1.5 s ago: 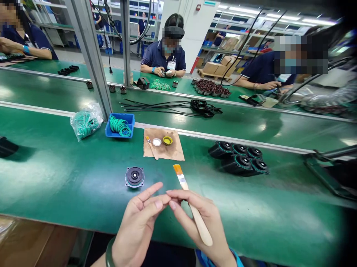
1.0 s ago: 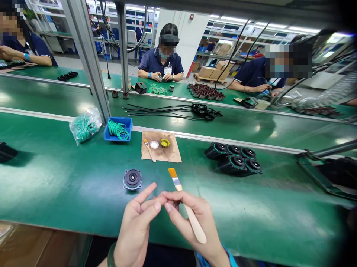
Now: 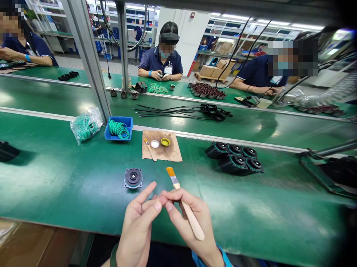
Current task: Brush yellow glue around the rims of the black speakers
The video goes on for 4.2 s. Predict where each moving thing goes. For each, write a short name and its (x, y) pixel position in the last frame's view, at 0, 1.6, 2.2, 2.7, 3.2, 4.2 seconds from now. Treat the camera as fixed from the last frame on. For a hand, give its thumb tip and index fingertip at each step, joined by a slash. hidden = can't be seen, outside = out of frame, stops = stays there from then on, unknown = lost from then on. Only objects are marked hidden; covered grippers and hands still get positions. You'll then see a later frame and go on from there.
wide wooden-handled glue brush: (185, 204) (200, 181) (159, 174) (159, 164) (162, 169) (161, 208)
black speaker: (133, 178) (133, 178) (133, 179) (135, 180) (141, 186) (143, 183)
left hand: (162, 199)/(152, 183) (108, 181)/(95, 162) (137, 189)/(129, 169) (139, 193)/(130, 173) (146, 194)/(139, 178) (143, 190)/(139, 178)
right hand: (166, 202)/(164, 203) (191, 175)/(179, 173) (156, 168)/(150, 183) (153, 163)/(152, 176) (153, 172)/(148, 173) (154, 205)/(148, 204)

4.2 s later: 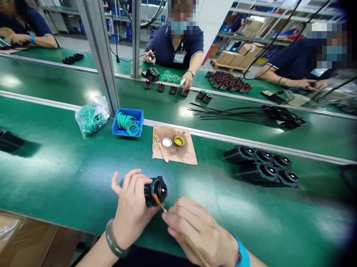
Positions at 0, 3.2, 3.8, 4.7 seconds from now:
wide wooden-handled glue brush: (180, 231) (199, 162) (179, 130) (166, 145)
black speaker: hidden (64, 164) (129, 186) (129, 186)
black speaker: hidden (50, 157) (106, 175) (106, 175)
left hand: (153, 197)/(151, 186) (77, 164)/(69, 146) (122, 146)/(124, 141) (122, 151)/(126, 151)
right hand: (170, 225)/(164, 223) (187, 167)/(196, 169) (165, 134)/(172, 135) (150, 149)/(156, 150)

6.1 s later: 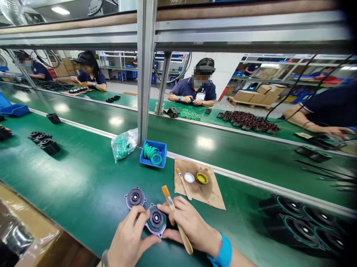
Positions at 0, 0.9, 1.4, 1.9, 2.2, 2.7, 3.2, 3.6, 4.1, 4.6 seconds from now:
wide wooden-handled glue brush: (177, 220) (225, 187) (219, 171) (218, 174) (226, 174) (228, 205) (204, 222) (203, 213) (203, 213) (211, 224)
black speaker: (156, 220) (155, 220) (167, 224) (169, 224) (170, 225) (170, 225) (170, 225) (170, 226) (174, 235) (176, 237)
green rubber ring: (156, 220) (155, 220) (168, 224) (170, 224) (171, 225) (171, 225) (171, 225) (172, 225) (175, 235) (182, 239)
left hand: (160, 238)/(151, 214) (153, 232)/(149, 213) (168, 234)/(162, 208) (167, 233)/(165, 208) (168, 233)/(165, 208) (170, 238)/(161, 208) (171, 239)/(163, 213) (171, 240)/(164, 213) (175, 251)/(169, 218) (174, 240)/(174, 228)
right hand: (163, 235)/(171, 227) (213, 188)/(201, 184) (215, 168)/(211, 177) (215, 170)/(209, 175) (220, 170)/(215, 180) (226, 198)/(214, 204) (202, 212)/(196, 227) (199, 206)/(192, 219) (198, 210)/(200, 231) (201, 221)/(203, 246)

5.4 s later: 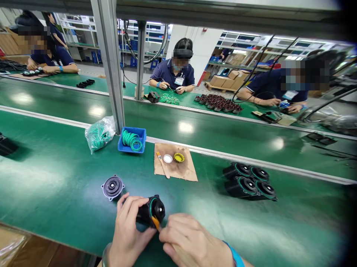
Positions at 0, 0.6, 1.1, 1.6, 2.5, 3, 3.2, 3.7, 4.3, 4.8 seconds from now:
wide wooden-handled glue brush: (174, 245) (190, 208) (299, 229) (297, 210) (291, 190) outside outside (190, 149) (139, 130) (154, 172)
black speaker: (151, 211) (157, 211) (196, 188) (223, 172) (237, 167) (300, 177) hidden hidden hidden hidden
black speaker: (113, 188) (113, 188) (113, 188) (113, 188) (113, 188) (113, 188) (113, 188) (113, 188) (139, 194) (142, 195)
cluster of black speakers: (249, 182) (249, 182) (249, 182) (246, 176) (242, 171) (295, 179) (295, 184) stops
green rubber ring: (156, 211) (161, 210) (199, 186) (224, 169) (238, 167) (302, 176) hidden hidden hidden hidden
left hand: (148, 218)/(148, 204) (156, 217)/(153, 206) unknown
right hand: (168, 243)/(164, 246) (171, 222)/(179, 203) (278, 218)/(272, 214) (261, 203)/(284, 193) (258, 190)/(280, 188) (327, 198)/(348, 192) (349, 189)/outside (178, 155)/(179, 157) (133, 134)/(135, 135) (140, 183)/(153, 179)

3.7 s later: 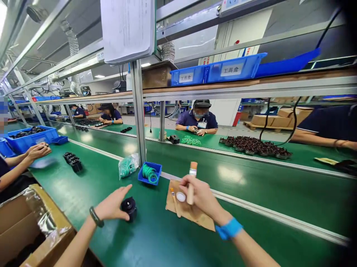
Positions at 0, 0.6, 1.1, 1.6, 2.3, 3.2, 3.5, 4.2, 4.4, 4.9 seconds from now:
wide wooden-handled glue brush: (191, 182) (157, 164) (161, 198) (164, 221) (171, 228) (175, 219) (175, 220) (173, 213) stops
black speaker: (129, 208) (150, 223) (151, 221) (150, 220) (150, 219) (149, 230) stops
green rubber ring: hidden hidden (148, 212) (149, 216) (149, 216) (149, 226) (149, 226) (151, 230) stops
left hand: (127, 219)/(135, 186) (146, 239)/(148, 198) (148, 239)/(145, 205) (148, 227)/(145, 214) (140, 227)/(145, 223) (153, 238)/(145, 215) (152, 238)/(145, 214) (152, 238)/(147, 216) (152, 237)/(149, 218) (146, 230)/(148, 217)
right hand: (181, 186)/(183, 188) (152, 168)/(154, 168) (149, 204)/(160, 204) (152, 224)/(152, 216) (161, 222)/(157, 224) (168, 206)/(169, 223) (167, 207)/(169, 225) (162, 209)/(162, 217) (158, 211)/(158, 217) (159, 208)/(160, 222)

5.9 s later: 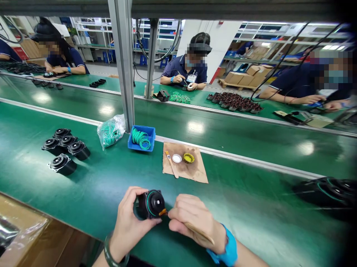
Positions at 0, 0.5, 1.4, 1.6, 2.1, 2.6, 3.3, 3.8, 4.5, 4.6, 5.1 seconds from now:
wide wooden-handled glue brush: (187, 225) (191, 206) hidden hidden (157, 138) (151, 128) (190, 206) (192, 214) (216, 214) (229, 179) (207, 151)
black speaker: (151, 205) (165, 212) hidden hidden hidden hidden hidden hidden hidden hidden hidden
black speaker: (62, 165) (62, 165) (62, 165) (60, 167) (135, 188) (147, 196) (166, 207) stops
green rubber ring: (155, 203) (170, 210) hidden hidden hidden hidden hidden hidden hidden hidden hidden
left hand: (155, 215)/(147, 194) (164, 216)/(158, 202) (98, 178)/(86, 167) (70, 166)/(43, 159) (133, 197)/(130, 174) (145, 208)/(139, 180) (169, 225)/(161, 198) (167, 220)/(160, 203) (158, 217)/(159, 205) (162, 217)/(156, 192) (166, 216)/(158, 192)
right hand: (175, 228)/(171, 224) (166, 226)/(183, 209) unknown

